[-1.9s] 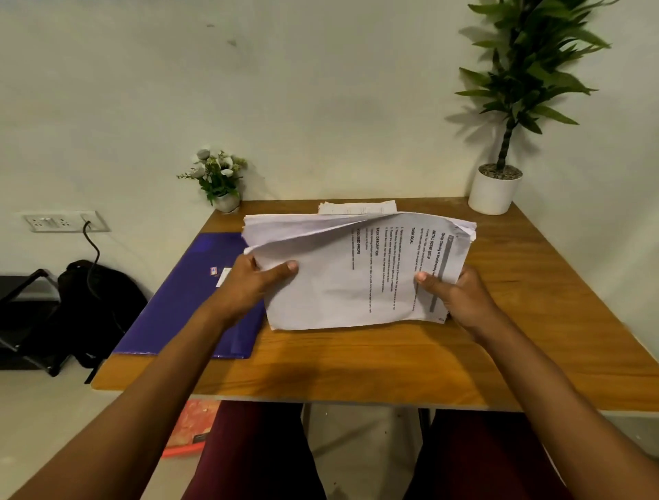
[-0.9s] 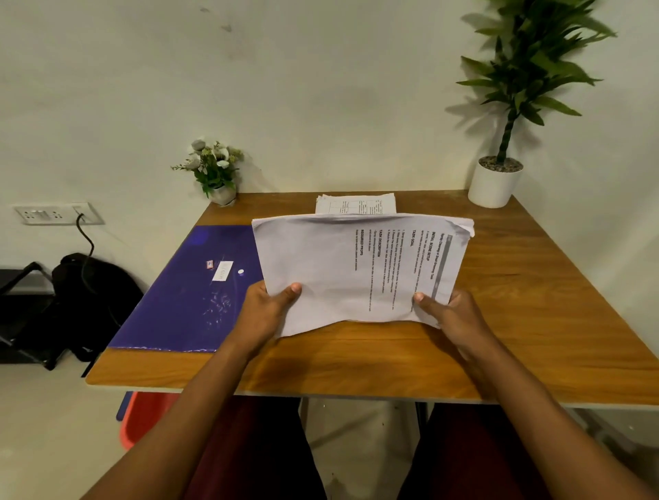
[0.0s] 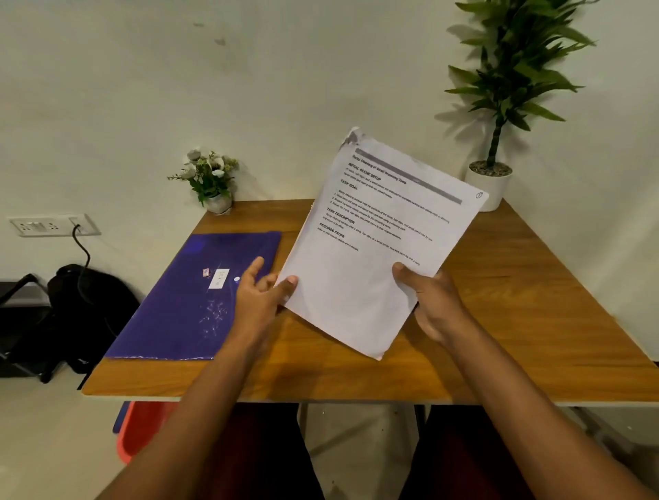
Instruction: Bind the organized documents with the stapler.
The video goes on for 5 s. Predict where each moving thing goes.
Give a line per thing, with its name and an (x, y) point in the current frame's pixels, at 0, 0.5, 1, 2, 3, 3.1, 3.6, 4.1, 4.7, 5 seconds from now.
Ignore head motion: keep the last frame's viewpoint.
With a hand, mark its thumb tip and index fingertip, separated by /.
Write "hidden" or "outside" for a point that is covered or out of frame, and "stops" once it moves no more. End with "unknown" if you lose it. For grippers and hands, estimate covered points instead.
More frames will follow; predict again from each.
white text document with grey header: (379, 242) (363, 246) (362, 243) (349, 292) (348, 358) (347, 358) (347, 356) stops
silver and blue stapler: (443, 297) (443, 297) (443, 297) (443, 297) (402, 243) (382, 240) (356, 244) (358, 250) (357, 249) (352, 256)
left hand: (294, 276)/(267, 259) (306, 238)/(320, 237) (315, 265)/(313, 249) (311, 258)/(317, 259) (329, 300)/(328, 304) (329, 300)/(329, 304) (329, 299)/(325, 306) (330, 298)/(329, 304) stops
right hand: (393, 266)/(396, 243) (389, 259)/(387, 240) (394, 267)/(392, 258) (377, 305)/(377, 303) (395, 250)/(393, 249) (378, 245)/(374, 243) (356, 247)/(350, 244) (360, 250)/(350, 246) (358, 250)/(350, 245) (354, 254)/(344, 250)

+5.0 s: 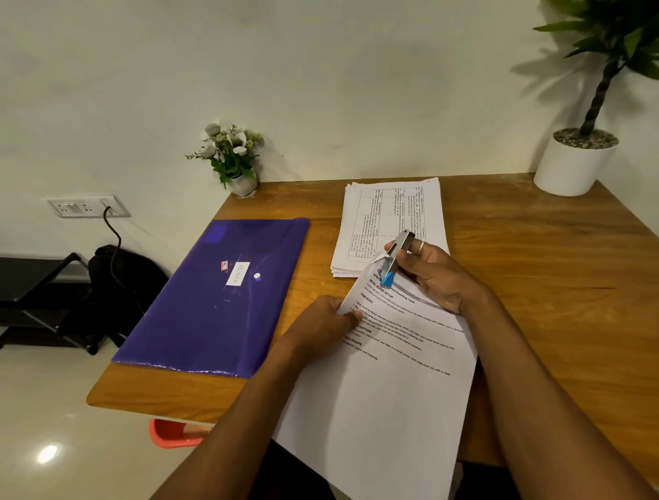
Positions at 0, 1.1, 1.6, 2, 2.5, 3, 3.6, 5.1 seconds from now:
white text document with grey header: (385, 379) (383, 380) (382, 376) (383, 375) (383, 378) (383, 376) (387, 355) (398, 213)
silver and blue stapler: (395, 258) (393, 252) (426, 227) (449, 231) (518, 269) (545, 284) (559, 299) (559, 299)
left hand: (366, 306)/(365, 311) (366, 304)/(363, 312) (363, 307)/(367, 314) (362, 307)/(367, 314) (361, 306)/(363, 311) (363, 305)/(363, 306) (351, 297)/(358, 298) (341, 230)/(347, 239)
right hand: (398, 253)/(384, 246) (385, 243)/(380, 239) (432, 217)/(425, 211) (448, 223)/(449, 212) (509, 263)/(511, 280) (544, 287)/(553, 288) (474, 292)/(491, 272) (444, 209)/(439, 192)

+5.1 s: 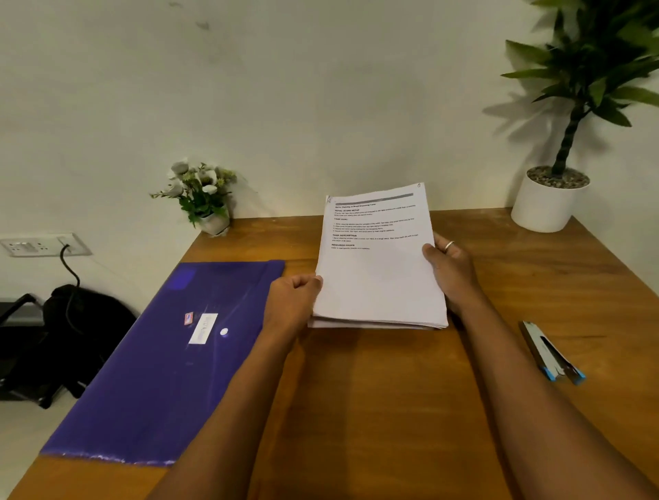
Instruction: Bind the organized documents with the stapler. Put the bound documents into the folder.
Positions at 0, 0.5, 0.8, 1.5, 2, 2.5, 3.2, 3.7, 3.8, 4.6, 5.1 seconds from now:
white text document with grey header: (378, 258) (375, 260) (371, 261) (365, 264) (374, 293) (392, 375) (385, 393) stops
purple plastic folder: (173, 356) (173, 356) (173, 356) (173, 356) (173, 356) (173, 356) (183, 353) (186, 351) (183, 355) (184, 398) (187, 401)
stack of white printed papers: (366, 325) (366, 325) (366, 325) (371, 321) (381, 370) outside outside stops
left hand: (318, 278)/(324, 287) (314, 271)/(314, 273) (320, 265)/(304, 259) (331, 273)/(318, 258) (337, 308)/(314, 282) (339, 379)/(311, 343) (225, 337)/(213, 333) (243, 341)/(226, 353) (237, 342)/(230, 342) (289, 374)/(286, 381) (256, 392)/(250, 378)
right hand: (425, 251)/(419, 233) (417, 248)/(417, 234) (417, 247)/(420, 236) (407, 260)/(413, 243) (424, 293)/(426, 269) (452, 364)/(454, 334) (461, 363)/(461, 339) (461, 365)/(458, 347) (462, 365)/(461, 348) (294, 354)/(273, 341) (307, 379)/(309, 367)

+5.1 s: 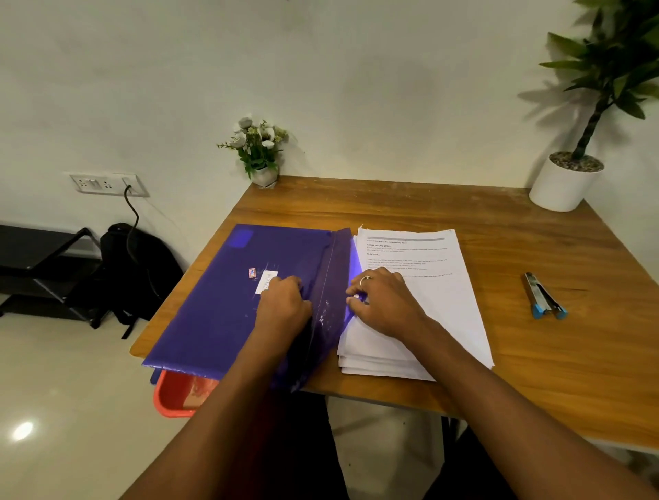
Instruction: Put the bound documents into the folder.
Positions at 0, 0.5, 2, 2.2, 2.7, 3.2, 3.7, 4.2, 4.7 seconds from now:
white text document with grey header: (417, 294) (417, 294) (417, 294) (421, 291) (423, 299) (418, 295) (403, 315) (400, 297) (344, 241)
left hand: (308, 302)/(303, 292) (307, 307)/(300, 282) (276, 272)/(283, 265) (339, 267)/(341, 274) (375, 280)/(380, 268) (359, 283)/(366, 264) (337, 250)/(355, 265) (298, 277)/(291, 296) (338, 303)/(282, 276)
right hand: (348, 296)/(349, 290) (420, 284)/(451, 260) (374, 317)/(382, 307) (390, 307)/(396, 298) (381, 326)/(386, 308) (464, 273)/(496, 255) (432, 311)/(423, 285) (424, 301)/(424, 274) (360, 264)/(350, 245)

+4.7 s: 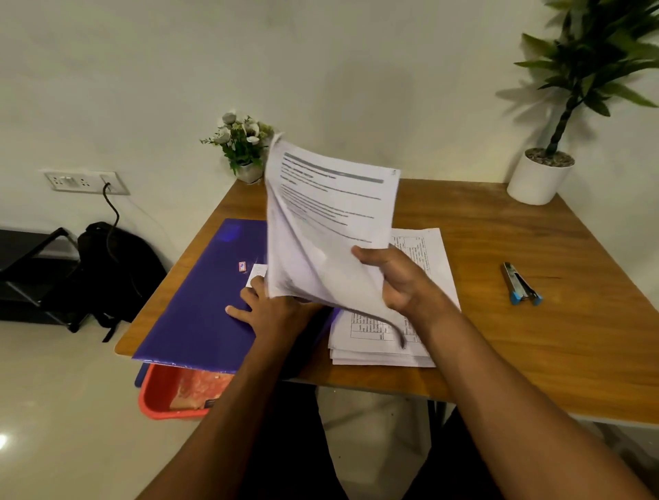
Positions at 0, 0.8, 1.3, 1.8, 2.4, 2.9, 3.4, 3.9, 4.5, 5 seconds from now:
white text document with grey header: (332, 232) (346, 287) (351, 287) (340, 273) (320, 278) (305, 285) (244, 280) (239, 280) (226, 286) (226, 286)
purple plastic folder: (229, 297) (225, 291) (229, 291) (230, 291) (230, 293) (230, 290) (249, 291) (249, 288) (230, 292) (230, 293)
white document with printed table: (414, 270) (414, 270) (414, 270) (414, 270) (414, 270) (414, 270) (414, 270) (414, 270) (414, 270) (407, 285)
left hand: (327, 295)/(270, 270) (268, 275)/(262, 288) (266, 269)/(260, 287) (274, 295)/(274, 292) (284, 282)/(277, 290) (279, 268)/(275, 283) (293, 269)/(283, 287) (288, 266)/(284, 276) (306, 262)/(307, 262) (369, 297)/(346, 272)
right hand: (348, 255)/(338, 238) (375, 281)/(371, 264) (384, 277)/(378, 266) (370, 249)/(369, 241) (345, 256)/(349, 248) (333, 275)/(327, 263) (300, 285)/(288, 275) (296, 264)/(305, 259) (401, 281)/(412, 266) (426, 283)/(442, 251)

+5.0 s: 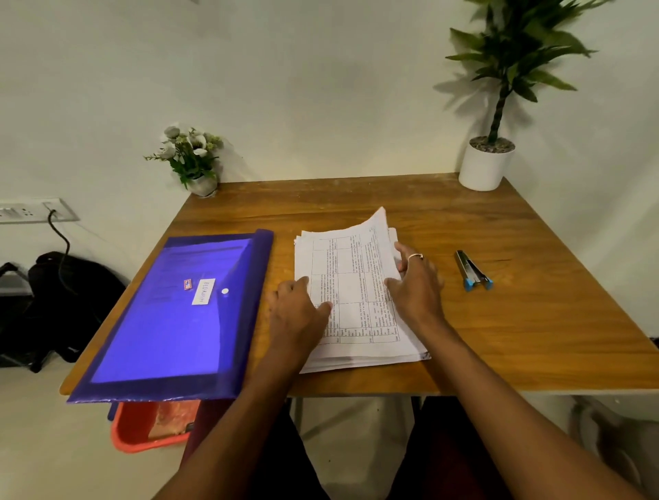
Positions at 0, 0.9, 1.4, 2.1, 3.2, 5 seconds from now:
purple plastic folder: (181, 314) (181, 314) (181, 314) (181, 314) (181, 314) (130, 323)
white document with printed table: (356, 287) (358, 264) (356, 270) (337, 285) (333, 305) (228, 290)
left hand: (328, 301)/(303, 278) (319, 259)/(300, 239) (309, 260)/(313, 244) (290, 252)/(299, 243) (281, 263)/(263, 234) (233, 340)/(228, 334)
right hand: (383, 280)/(395, 246) (401, 258)/(396, 242) (390, 252)/(389, 236) (379, 263)/(387, 247) (369, 282)/(360, 263) (287, 284)/(279, 278)

